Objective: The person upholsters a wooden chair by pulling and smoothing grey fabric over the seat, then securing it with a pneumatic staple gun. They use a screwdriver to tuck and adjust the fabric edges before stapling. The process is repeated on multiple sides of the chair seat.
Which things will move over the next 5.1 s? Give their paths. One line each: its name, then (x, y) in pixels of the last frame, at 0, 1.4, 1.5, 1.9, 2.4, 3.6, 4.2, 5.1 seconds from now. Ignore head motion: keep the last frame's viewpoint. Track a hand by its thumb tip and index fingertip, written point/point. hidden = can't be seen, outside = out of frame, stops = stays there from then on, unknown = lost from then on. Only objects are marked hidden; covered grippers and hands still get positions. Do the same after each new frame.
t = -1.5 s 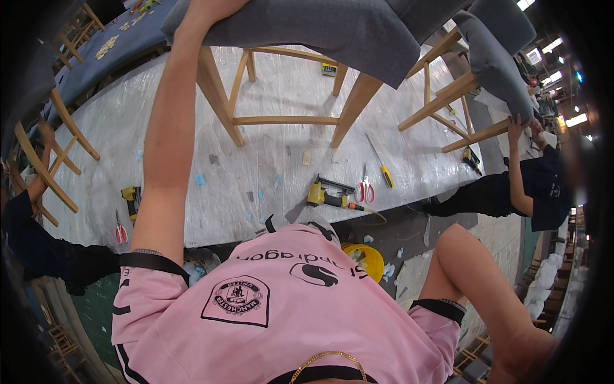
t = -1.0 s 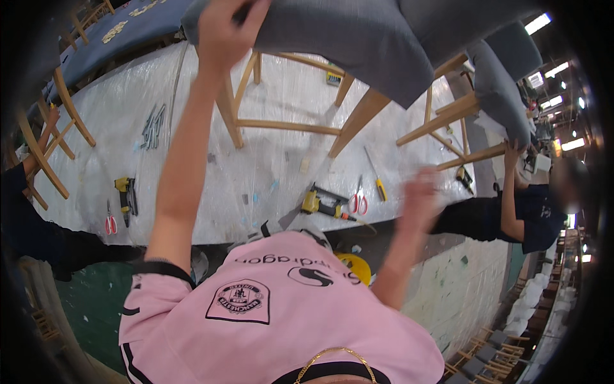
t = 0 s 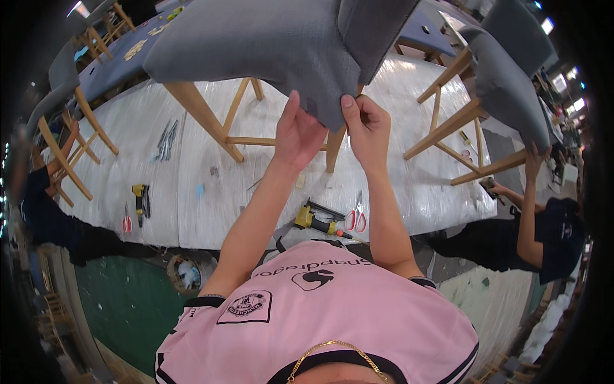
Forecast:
grey seat cover fabric: (273, 48) (274, 53) (274, 51) (276, 47) (271, 49) (275, 45) (251, 44) (250, 52)
left hand: (293, 91)/(318, 81) (312, 88)/(310, 83) (311, 87)/(307, 81) (301, 75)/(310, 72) (307, 77)/(314, 84) (281, 95)/(261, 81) (327, 51)/(318, 18) (317, 44)/(313, 25)
right hand: (343, 97)/(348, 120) (345, 80)/(334, 102) (345, 72)/(338, 98) (337, 75)/(332, 101) (338, 86)/(321, 96) (320, 99)/(321, 123) (299, 93)/(307, 124) (291, 86)/(299, 114)

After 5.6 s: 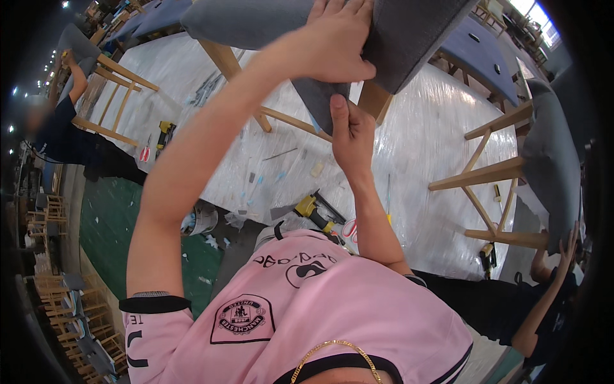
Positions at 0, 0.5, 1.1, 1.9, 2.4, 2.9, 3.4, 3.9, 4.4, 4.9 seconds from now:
grey seat cover fabric: (283, 24) (288, 13) (305, 19) (315, 21) (300, 30) (295, 29) (309, 33) (314, 41) (323, 38) (318, 37)
left hand: (366, 57)/outside (364, 83)/outside (372, 81)/outside outside (410, 50)/(396, 9) outside (382, 67)/(385, 33) (358, 97)/(368, 92) (362, 96)/(370, 102) (362, 94)/(372, 106)
right hand: (334, 96)/(337, 122) (347, 104)/(354, 126) (354, 99)/(358, 117) (375, 106)/(378, 127) (383, 111)/(387, 124) (396, 151)/(392, 150) (374, 106)/(372, 124) (376, 112)/(366, 127) (382, 117)/(361, 111) (358, 112)/(354, 121)

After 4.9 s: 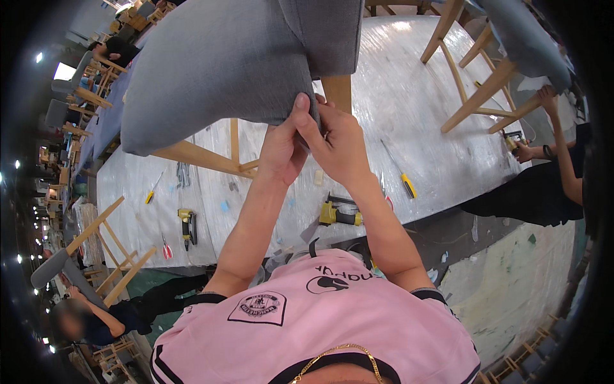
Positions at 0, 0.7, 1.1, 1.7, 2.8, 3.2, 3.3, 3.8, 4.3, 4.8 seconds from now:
grey seat cover fabric: (225, 75) (228, 71) (230, 76) (235, 86) (203, 95) (227, 79) (234, 82) (219, 96) (234, 85) (237, 78)
left hand: (295, 96)/(315, 97) (223, 126)/(283, 87) (215, 140)/(276, 90) (286, 156)/(282, 113) (277, 65)/(240, 28) (171, 64)/(158, 57) (223, 42)/(196, 32) (312, 72)/(264, 2) (306, 85)/(262, 3) outside
right hand: (303, 114)/(308, 122) (300, 124)/(309, 135) (302, 123)/(317, 144) (307, 117)/(323, 136) (309, 97)/(323, 104) (307, 103)/(321, 109) (310, 104)/(324, 110) (309, 106)/(315, 100) (308, 103)/(310, 96) (310, 98)/(315, 94)

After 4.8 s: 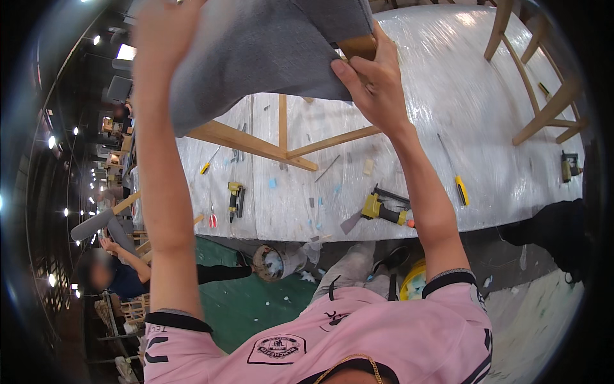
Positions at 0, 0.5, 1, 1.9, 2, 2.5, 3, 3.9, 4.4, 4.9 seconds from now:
grey seat cover fabric: (254, 53) (252, 53) (271, 47) (271, 45) (272, 48) (260, 45) (270, 47) (278, 38) (259, 46) (256, 13)
left hand: outside (319, 61)/outside (322, 42)/outside (313, 69)/outside (311, 66)/outside (325, 57)/outside (315, 44)/outside (322, 55)/outside (321, 34)/outside (316, 5)/outside
right hand: (332, 71)/(342, 68) (329, 73)/(341, 68) (331, 70)/(341, 67) (319, 74)/(341, 75) (322, 70)/(344, 74) (329, 68)/(348, 69) (331, 65)/(349, 74) (335, 58)/(347, 53) (343, 43)/(353, 56) (336, 55)/(349, 49)

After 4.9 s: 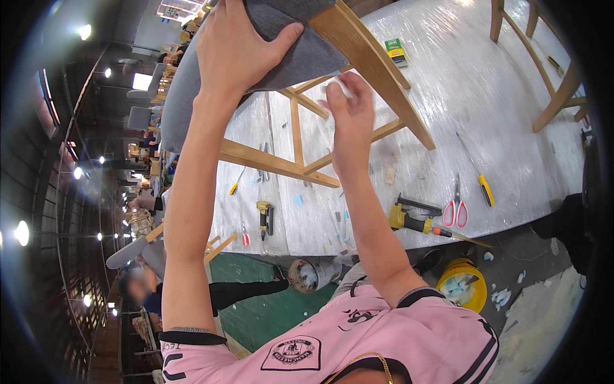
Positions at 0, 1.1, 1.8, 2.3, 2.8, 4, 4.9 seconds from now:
grey seat cover fabric: (240, 53) (226, 36) (224, 30) (220, 34) (222, 34) (222, 39) (240, 87)
yellow and black pneumatic staple gun: (411, 216) (411, 216) (414, 206) (340, 71) (305, 44) (317, 38) (417, 227)
left hand: (298, 30)/outside outside outside outside outside outside (286, 102)/(243, 51)
right hand: (328, 83)/(344, 70) (357, 173)/(352, 173) (419, 208)/(418, 199) (338, 77)/(348, 61) (295, 48)/(304, 40) (307, 43)/(315, 38) (409, 232)/(408, 237)

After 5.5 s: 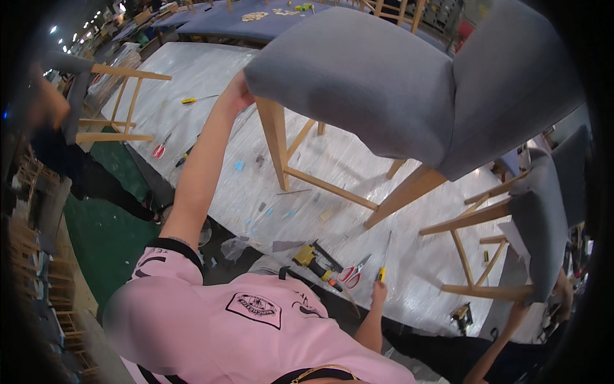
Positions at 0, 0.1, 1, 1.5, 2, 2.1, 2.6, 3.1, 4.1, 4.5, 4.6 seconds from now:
grey seat cover fabric: (355, 86) (355, 86) (355, 86) (355, 86) (355, 86) (355, 86) (355, 86) (355, 86) (367, 80) (361, 74) (363, 73)
yellow-handled screwdriver: (383, 269) (376, 266) (377, 263) (374, 265) (373, 272) (366, 283) (341, 266) (352, 254) (389, 167) (392, 156) (392, 156)
left hand: (256, 62)/(269, 66) (259, 61)/(270, 67) (256, 71)/(268, 76) (259, 73)/(271, 78) (228, 166)/(220, 176) (246, 206)/(244, 207) (316, 252)/(339, 249) (381, 141)/(390, 143) (394, 158)/(393, 148) (382, 158)/(410, 152) (394, 159)/(413, 151)
right hand: (373, 281)/(377, 280) (374, 278)/(383, 277) (367, 275)/(380, 273) (364, 275)/(374, 275) (351, 280)/(351, 275) (339, 279)/(339, 276) (327, 234)/(318, 232) (342, 220)/(341, 215) (390, 149)/(394, 147) (385, 139)/(396, 139) (392, 137)/(401, 137)

